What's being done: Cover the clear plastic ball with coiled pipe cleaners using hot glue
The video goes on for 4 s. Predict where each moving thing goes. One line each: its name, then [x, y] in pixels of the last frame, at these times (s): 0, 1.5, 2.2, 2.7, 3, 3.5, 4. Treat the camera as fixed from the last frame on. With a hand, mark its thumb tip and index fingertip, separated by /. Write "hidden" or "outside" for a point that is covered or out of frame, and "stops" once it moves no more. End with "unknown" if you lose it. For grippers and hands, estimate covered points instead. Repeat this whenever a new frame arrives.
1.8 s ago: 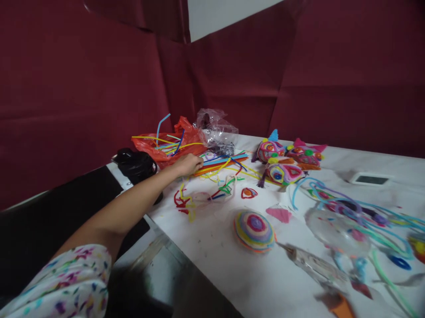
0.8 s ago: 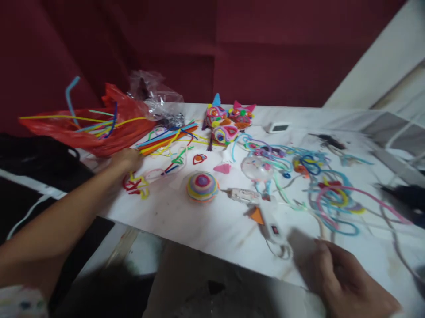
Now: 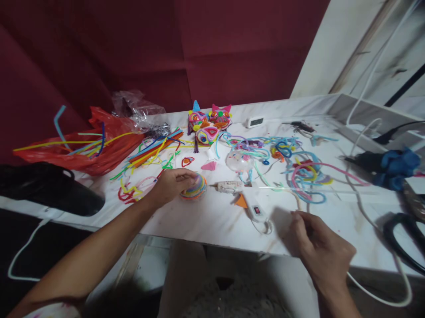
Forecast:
short purple pipe cleaner piece: hidden [205, 211] [206, 201] [208, 197] [209, 193] stops
left hand: [197, 182]/[197, 179] [196, 215]/[196, 225] [195, 199]/[194, 191] [194, 199]/[197, 173] [192, 202]/[195, 172] [193, 208]/[196, 171] [195, 208]/[197, 173]
right hand: [297, 214]/[293, 216] [199, 207]/[205, 215] [195, 200]/[203, 202] [198, 199]/[205, 198] [200, 197]/[204, 196] [199, 196]/[205, 194] [199, 196]/[208, 195]

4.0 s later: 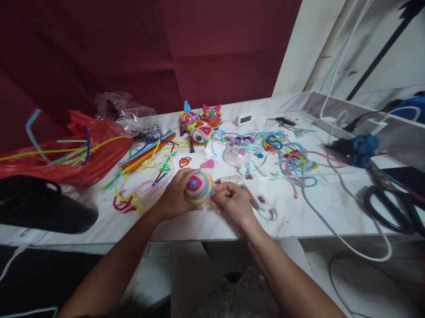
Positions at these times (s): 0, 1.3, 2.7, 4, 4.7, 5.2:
ball wrapped in rainbow pipe cleaners: [198, 188] [199, 170] [193, 173] [198, 177] stops
white hot glue gun: [246, 185] [247, 183] [247, 158] [236, 174] stops
short purple pipe cleaner piece: [213, 190] [233, 205] stops
left hand: [201, 207]/[199, 171] [202, 188]/[200, 154] [196, 183]/[193, 158] [199, 191]/[198, 161] stops
right hand: [208, 193]/[215, 191] [248, 199]/[252, 196] [238, 175]/[252, 181] [234, 190]/[255, 201] stops

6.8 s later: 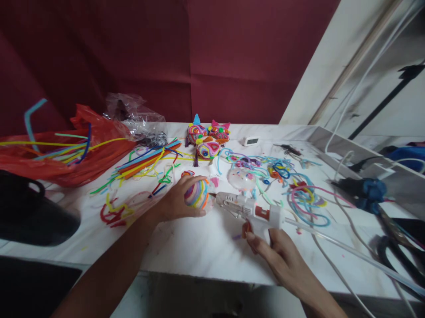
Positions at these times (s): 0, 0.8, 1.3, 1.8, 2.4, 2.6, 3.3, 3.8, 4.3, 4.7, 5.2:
ball wrapped in rainbow pipe cleaners: [197, 195] [200, 198] [200, 196] [200, 195] [202, 196] [203, 199] [207, 203] stops
white hot glue gun: [251, 210] [250, 203] [251, 206] [268, 203] [263, 207] [261, 207] [269, 213] stops
short purple pipe cleaner piece: [237, 237] [237, 237] [237, 237] [237, 237] [237, 237] [237, 237] [233, 213] [222, 203] stops
left hand: [204, 214]/[206, 179] [204, 217]/[207, 180] [203, 216]/[206, 177] [204, 212]/[204, 176] [206, 214]/[209, 180] [205, 216]/[211, 183] [206, 222]/[215, 195] stops
right hand: [248, 233]/[260, 255] [244, 223]/[255, 243] [247, 229]/[261, 250] [258, 225]/[288, 246] [261, 216]/[285, 228] [264, 218]/[262, 223] [233, 218]/[236, 224] [221, 208]/[222, 211] [221, 205]/[218, 209] [222, 207]/[218, 209] [224, 207]/[216, 203]

